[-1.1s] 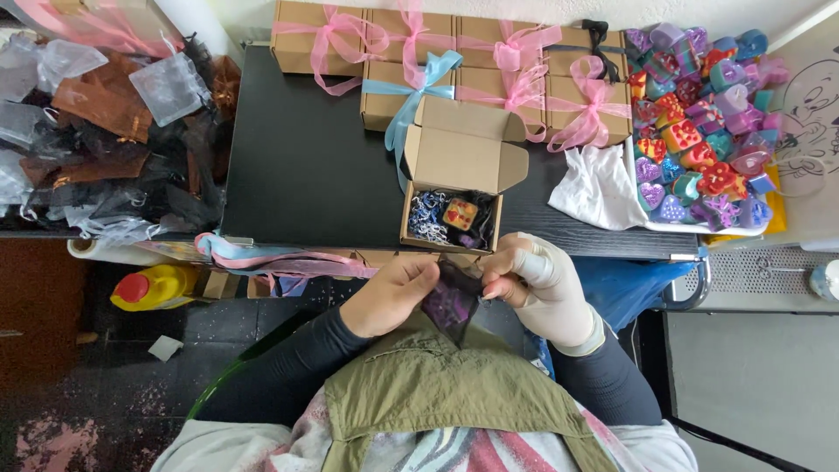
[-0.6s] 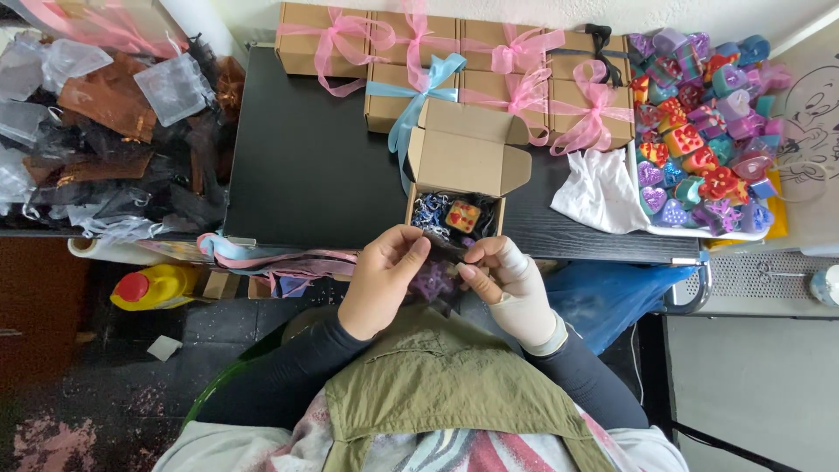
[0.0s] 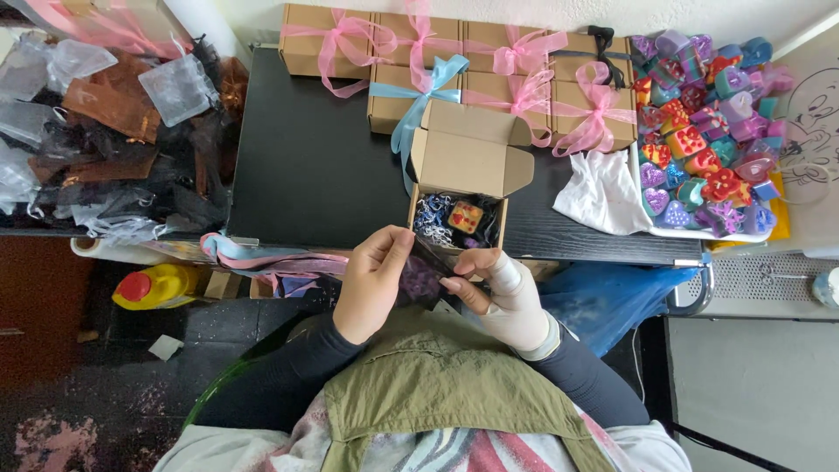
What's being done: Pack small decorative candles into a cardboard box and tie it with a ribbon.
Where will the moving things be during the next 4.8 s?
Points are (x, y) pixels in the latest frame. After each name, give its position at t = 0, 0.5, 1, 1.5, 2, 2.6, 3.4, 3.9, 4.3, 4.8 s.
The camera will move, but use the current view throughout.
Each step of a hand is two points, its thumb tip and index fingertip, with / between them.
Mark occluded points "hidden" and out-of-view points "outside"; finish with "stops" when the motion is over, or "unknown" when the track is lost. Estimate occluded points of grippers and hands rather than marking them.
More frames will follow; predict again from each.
black organza pouch with purple candle: (425, 275) (408, 274) (442, 259) (445, 226) (438, 229) (435, 230) (437, 239) (437, 239) (430, 263) (425, 261)
small cardboard box with hinged lid: (461, 191) (461, 191) (461, 191) (461, 191) (461, 191) (461, 191) (461, 191) (468, 209) (467, 250) (468, 256)
left hand: (409, 236)/(418, 254) (368, 210)/(384, 216) (409, 232)/(409, 233) (425, 243)/(421, 237) (420, 243)/(415, 242) (416, 198)/(417, 187) (423, 252)/(394, 196) (436, 278)/(384, 179) (436, 301)/(405, 194) (431, 292)/(410, 201)
right hand: (450, 282)/(466, 267) (467, 329)/(482, 327) (446, 271)/(454, 251) (444, 212)/(455, 194) (434, 216)/(446, 205) (442, 226)/(452, 210) (551, 172)/(543, 157) (529, 211)/(517, 184) (540, 305)/(517, 203) (503, 317)/(527, 215)

